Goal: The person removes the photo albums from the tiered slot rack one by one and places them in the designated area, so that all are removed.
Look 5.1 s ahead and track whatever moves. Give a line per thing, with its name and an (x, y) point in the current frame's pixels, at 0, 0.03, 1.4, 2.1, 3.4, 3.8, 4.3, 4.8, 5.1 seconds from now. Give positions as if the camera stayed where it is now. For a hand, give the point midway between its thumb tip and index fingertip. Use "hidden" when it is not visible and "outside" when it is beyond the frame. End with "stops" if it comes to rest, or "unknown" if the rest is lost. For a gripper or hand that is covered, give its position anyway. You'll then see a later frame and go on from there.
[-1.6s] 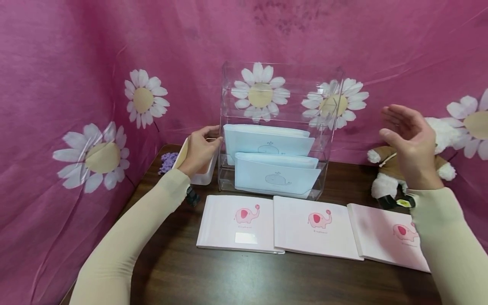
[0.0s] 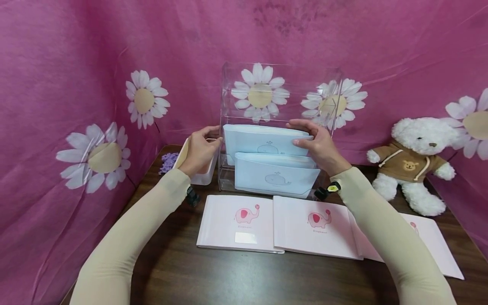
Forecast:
light blue whale photo album: (268, 146) (268, 146) (268, 144) (271, 144) (282, 121) (289, 112) (304, 107) (321, 118) (322, 131)
right hand: (297, 131) (296, 131) (294, 133) (299, 133) (320, 105) (335, 98) (356, 97) (382, 115) (387, 131)

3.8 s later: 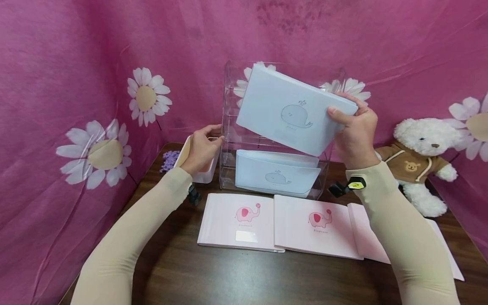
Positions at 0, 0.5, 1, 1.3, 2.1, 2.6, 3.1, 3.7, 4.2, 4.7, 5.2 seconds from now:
light blue whale photo album: (292, 112) (307, 107) (323, 118) (324, 131) (293, 210) (278, 249) (274, 266) (275, 261) (274, 268) stops
right hand: (337, 98) (359, 97) (385, 115) (390, 131) (346, 195) (314, 227) (304, 237) (308, 231) (307, 243) (308, 247) (324, 224)

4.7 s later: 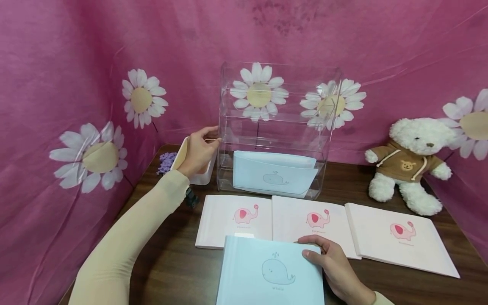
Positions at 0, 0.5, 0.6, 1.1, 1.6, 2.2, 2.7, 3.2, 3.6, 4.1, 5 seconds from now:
light blue whale photo album: (274, 175) (274, 175) (274, 175) (274, 175) (274, 175) (275, 175) (273, 177) (272, 175) (272, 175) (272, 173) (274, 165)
right hand: (306, 248) (322, 224) (329, 216) (353, 170) (328, 148) (306, 154) (300, 162) (297, 164) (297, 164) (297, 162) (303, 151)

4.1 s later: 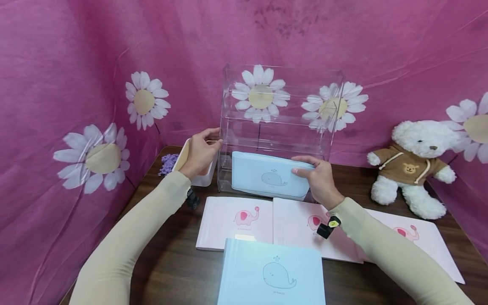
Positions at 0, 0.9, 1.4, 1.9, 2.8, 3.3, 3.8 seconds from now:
light blue whale photo album: (272, 175) (275, 167) (279, 164) (291, 159) (337, 159) (363, 174) (391, 201)
right hand: (298, 164) (304, 153) (311, 148) (329, 145) (392, 149) (422, 167) (451, 191)

